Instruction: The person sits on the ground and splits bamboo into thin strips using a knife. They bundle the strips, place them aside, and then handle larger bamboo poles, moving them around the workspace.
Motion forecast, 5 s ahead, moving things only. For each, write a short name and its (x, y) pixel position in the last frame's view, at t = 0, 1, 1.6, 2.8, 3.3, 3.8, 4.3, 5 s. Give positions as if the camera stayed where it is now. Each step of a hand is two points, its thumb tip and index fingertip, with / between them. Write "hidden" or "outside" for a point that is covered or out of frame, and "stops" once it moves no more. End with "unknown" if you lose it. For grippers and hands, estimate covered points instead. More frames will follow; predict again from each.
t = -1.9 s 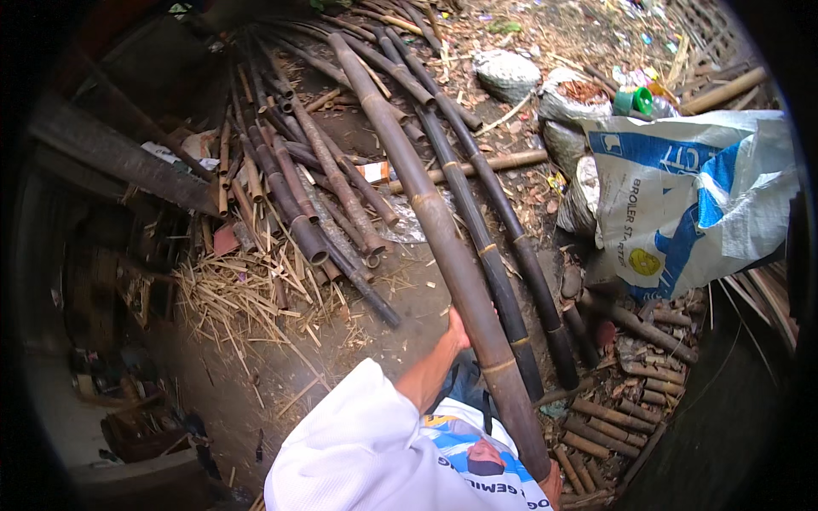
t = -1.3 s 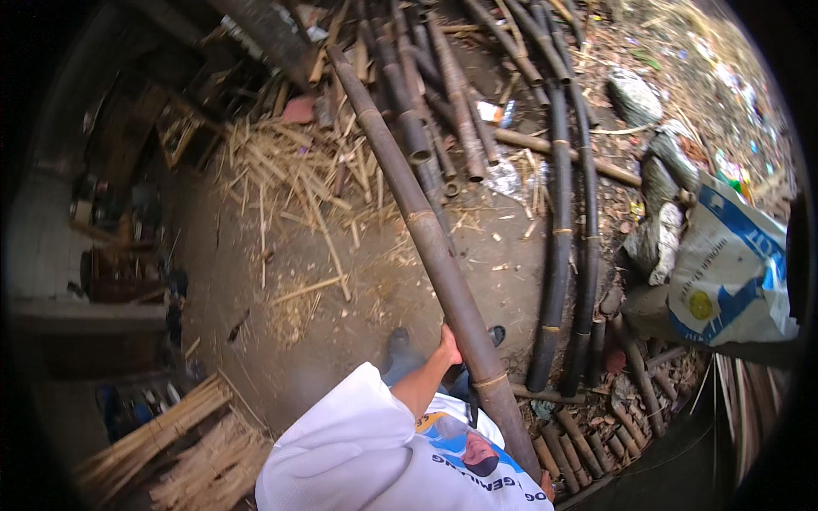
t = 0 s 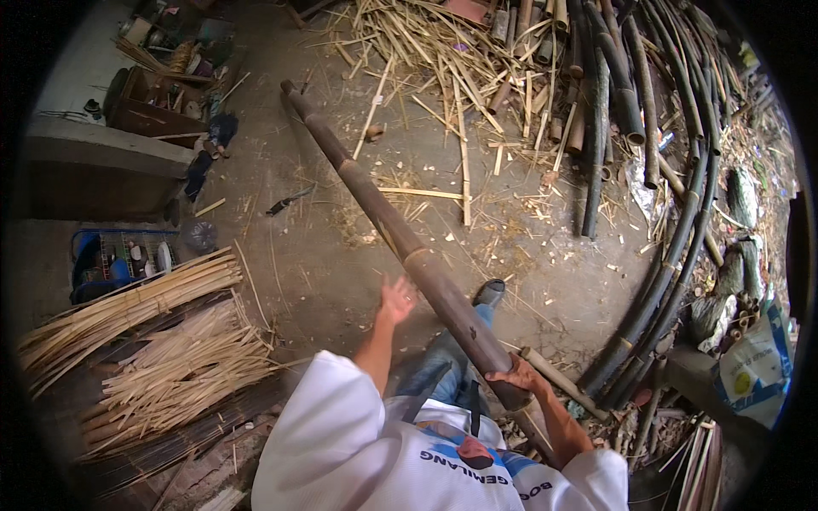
brown bamboo pole: (399, 238) (365, 249) (377, 232) stops
thick black bamboo pole with yellow rings: (674, 253) (674, 253) (674, 253) (674, 253) (674, 253) (674, 253) (674, 253) (653, 279)
left hand: (379, 270)/(403, 273) (349, 283)/(364, 292) (344, 354)/(342, 356) (393, 287)/(390, 295) (539, 284)/(528, 288) (613, 350)/(602, 335) (619, 352)/(628, 332) (629, 370)/(639, 348)
right hand: (490, 378)/(504, 360) (421, 370)/(442, 352) (446, 351)/(449, 352) (450, 424)/(442, 425) (594, 407)/(581, 406) (584, 419)/(574, 406) (573, 395)/(568, 391) (593, 395)/(577, 396)

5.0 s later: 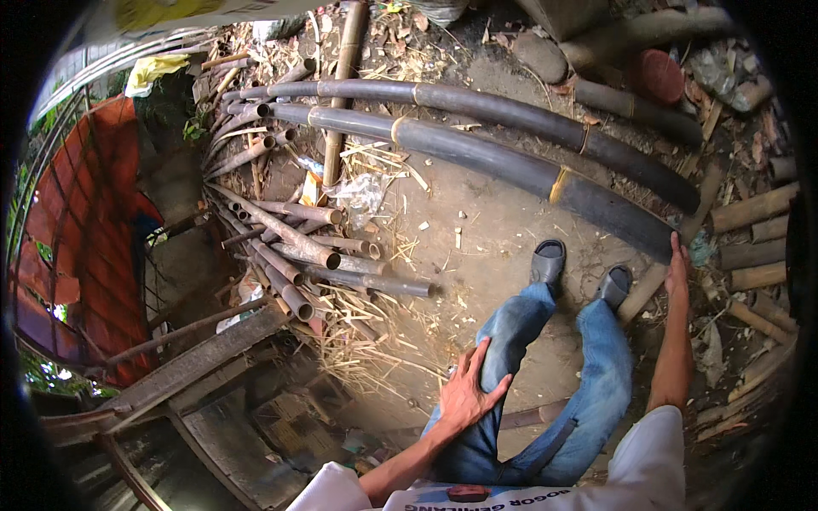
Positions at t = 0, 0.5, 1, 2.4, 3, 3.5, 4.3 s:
thick black bamboo pole with yellow rings: (454, 147) (348, 9) (354, 221) (356, 237) (339, 271) (319, 369) (370, 469)
left hand: (511, 379)/(485, 339) (518, 385)/(495, 352) (369, 257)/(418, 232) (409, 237)/(446, 223) (478, 338)/(503, 342) (461, 377)/(488, 371) (475, 442)/(482, 434)

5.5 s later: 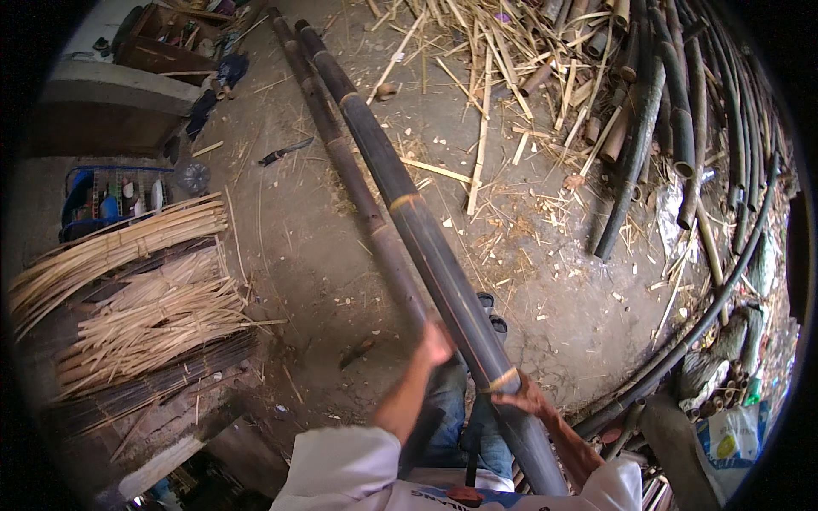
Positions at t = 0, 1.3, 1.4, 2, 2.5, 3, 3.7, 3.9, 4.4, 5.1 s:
thick black bamboo pole with yellow rings: (409, 217) (390, 275) (384, 294) (427, 299) (445, 177) stops
left hand: (433, 308)/(459, 310) (362, 315)/(381, 328) (352, 349)/(354, 355) (359, 397)/(353, 378) (360, 399)/(355, 380) (408, 361)/(406, 359) (450, 352)/(432, 344) (580, 355)/(570, 351) (600, 389)/(597, 371) (611, 412)/(630, 391)
right hand: (498, 404)/(501, 377) (485, 480)/(482, 476) (466, 463)/(462, 460) (480, 387)/(479, 388) (414, 441)/(412, 440) (366, 468)/(362, 469) (591, 431)/(585, 428) (618, 437)/(612, 433) (502, 457)/(496, 458) (604, 396)/(615, 405)

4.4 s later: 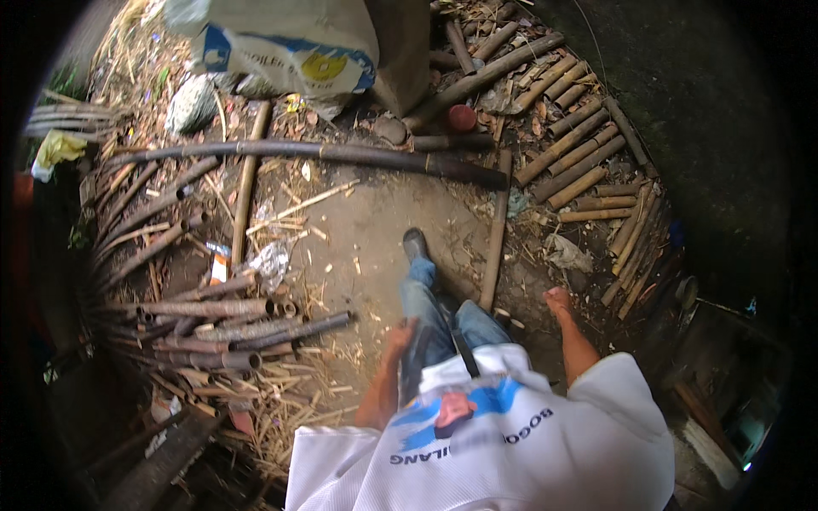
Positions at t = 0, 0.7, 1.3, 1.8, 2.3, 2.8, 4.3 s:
slender dark bamboo pole: (335, 152) (335, 152) (363, 179) (348, 192) (325, 268) (264, 353) (230, 355)
left hand: (412, 321)/(405, 318) (421, 284)/(392, 277) (351, 249)/(376, 247) (446, 251)/(474, 242) (431, 269)/(455, 253) (374, 324)/(387, 303) (279, 372)/(288, 357)
right hand: (541, 293)/(545, 295) (434, 179)/(433, 152) (515, 272)/(512, 241) (577, 331)/(578, 294) (580, 307)/(571, 270) (563, 316)/(552, 278) (452, 250)/(463, 246)

